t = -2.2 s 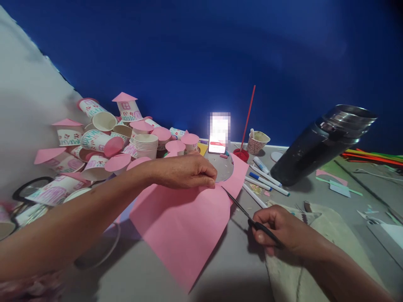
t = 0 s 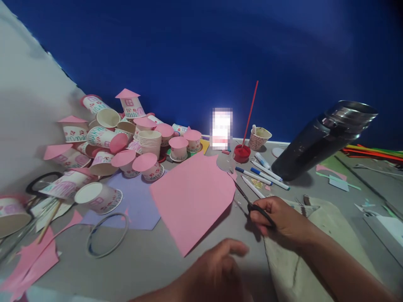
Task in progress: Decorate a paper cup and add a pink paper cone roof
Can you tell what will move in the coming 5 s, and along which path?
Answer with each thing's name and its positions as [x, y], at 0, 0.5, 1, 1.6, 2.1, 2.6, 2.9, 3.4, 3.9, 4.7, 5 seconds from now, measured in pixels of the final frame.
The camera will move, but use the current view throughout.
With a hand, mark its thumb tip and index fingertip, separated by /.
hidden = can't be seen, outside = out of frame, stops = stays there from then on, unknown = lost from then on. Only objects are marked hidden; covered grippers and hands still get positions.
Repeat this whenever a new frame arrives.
pink paper sheet: [192, 197] [191, 200] [203, 182] [199, 173] [200, 173] [202, 173] [201, 173] [200, 172] [200, 174] stops
black scissors: [249, 204] [249, 211] [259, 213] [241, 209] [244, 198] [246, 200] stops
left hand: [247, 282]/[246, 256] [214, 224]/[232, 233] [212, 200]/[209, 190] [210, 177]/[207, 168] [212, 182]/[218, 175] [212, 183]/[218, 174] [212, 184]/[219, 177] [212, 183]/[220, 176] [211, 185]/[216, 175] [211, 182]/[212, 174] [211, 182]/[212, 174]
right hand: [244, 216]/[263, 230] [248, 224]/[261, 234] [259, 240]/[260, 236] [237, 216]/[250, 234] [249, 201]/[246, 228] [247, 205]/[246, 225] [245, 208]/[246, 226] [243, 209]/[250, 227] [240, 215]/[251, 228] [249, 208]/[255, 228] [248, 207]/[253, 228]

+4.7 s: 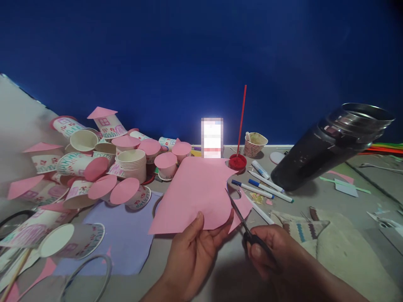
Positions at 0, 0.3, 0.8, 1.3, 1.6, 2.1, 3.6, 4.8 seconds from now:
pink paper sheet: [195, 194] [195, 194] [194, 194] [194, 193] [194, 194] [194, 194] [189, 199] [192, 202]
black scissors: [247, 231] [247, 230] [245, 235] [245, 235] [245, 235] [245, 235] [242, 247] [243, 247]
left hand: [204, 208]/[207, 193] [204, 209]/[207, 193] [196, 205]/[191, 192] [196, 207]/[193, 192] [196, 207]/[193, 192] [197, 206]/[193, 192] [188, 218]/[185, 200] [189, 224]/[188, 206]
right hand: [250, 246]/[259, 262] [249, 242]/[258, 261] [242, 248]/[260, 266] [242, 246]/[260, 267] [243, 247]/[260, 267] [246, 246]/[255, 265] [238, 261]/[261, 279] [236, 266]/[264, 276]

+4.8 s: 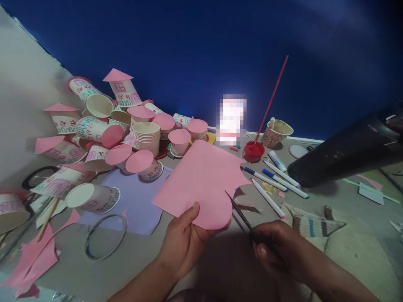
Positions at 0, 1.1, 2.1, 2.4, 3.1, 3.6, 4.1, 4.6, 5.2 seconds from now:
pink paper sheet: [203, 181] [200, 186] [201, 194] [201, 196] [203, 197] [206, 199] [210, 204] [211, 209] [214, 210]
black scissors: [251, 230] [249, 236] [248, 240] [248, 242] [248, 244] [248, 245] [249, 249] [250, 254] [250, 256]
left hand: [199, 200]/[198, 184] [193, 208]/[197, 187] [192, 216]/[201, 194] [194, 219]/[210, 208] [193, 222]/[211, 213] [195, 226]/[212, 219] [192, 231]/[208, 230] [191, 234]/[209, 243] [191, 236]/[202, 256]
right hand: [243, 245]/[268, 258] [250, 265]/[270, 269] [254, 267]/[262, 284] [255, 270]/[263, 285] [258, 273]/[263, 289] [258, 273]/[263, 287] [254, 277]/[261, 291] [264, 286]/[273, 292] [273, 287]/[273, 300]

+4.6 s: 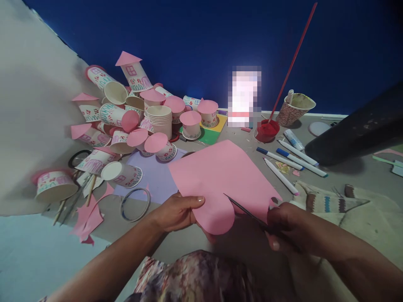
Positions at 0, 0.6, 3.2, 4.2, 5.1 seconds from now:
left hand: [206, 201]/[221, 209] [205, 202]/[215, 218] unknown
right hand: [273, 247]/[281, 252] [281, 248]/[280, 257] [259, 249]/[276, 249] [262, 243]/[269, 252] [261, 237]/[268, 247]

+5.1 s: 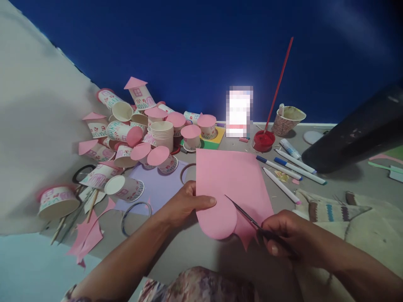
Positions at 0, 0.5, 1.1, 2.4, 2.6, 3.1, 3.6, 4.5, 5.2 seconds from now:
pink paper sheet: [230, 189] [224, 186] [225, 186] [227, 189] [228, 190] [229, 194] [232, 196] [233, 201] [225, 194]
black scissors: [258, 228] [255, 231] [251, 230] [252, 233] [252, 233] [253, 234] [253, 236] [252, 239] [249, 227]
left hand: [219, 204]/[222, 195] [218, 200]/[219, 198] [220, 200]/[219, 196] [219, 205]/[216, 207] [220, 207]/[217, 207] [220, 211]/[214, 212] [221, 215]/[217, 212] [221, 219]/[216, 218] [203, 185]/[202, 198]
right hand: [266, 250]/[275, 261] [266, 250]/[259, 259] [248, 253]/[261, 257] [248, 252]/[268, 254] [249, 254]/[270, 256] [249, 258]/[272, 256] [247, 260]/[270, 258] [247, 260]/[272, 261] [248, 250]/[263, 254]

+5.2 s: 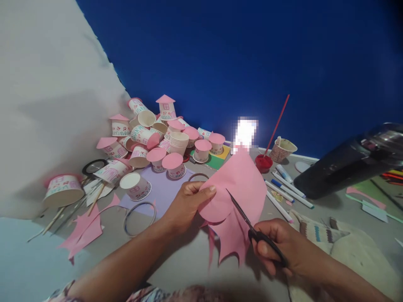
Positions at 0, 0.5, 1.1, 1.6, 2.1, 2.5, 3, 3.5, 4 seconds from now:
pink paper sheet: [236, 199] [233, 196] [234, 203] [235, 204] [235, 205] [235, 207] [234, 209] [236, 211] [234, 216]
black scissors: [253, 231] [243, 225] [243, 224] [244, 223] [243, 224] [243, 227] [242, 228] [244, 229] [246, 229]
left hand: [219, 188]/[214, 201] [219, 184]/[206, 201] [221, 185]/[208, 200] [223, 185]/[211, 199] [221, 187]/[212, 200] [220, 188]/[208, 203] [220, 190]/[205, 204] [223, 191]/[202, 203] [225, 195]/[204, 203]
right hand: [254, 245]/[263, 259] [244, 240]/[244, 251] [245, 237]/[247, 250] [242, 235]/[248, 247] [242, 239]/[253, 253] [239, 242]/[252, 254] [240, 243]/[251, 256] [244, 243]/[252, 256] [247, 243]/[254, 254]

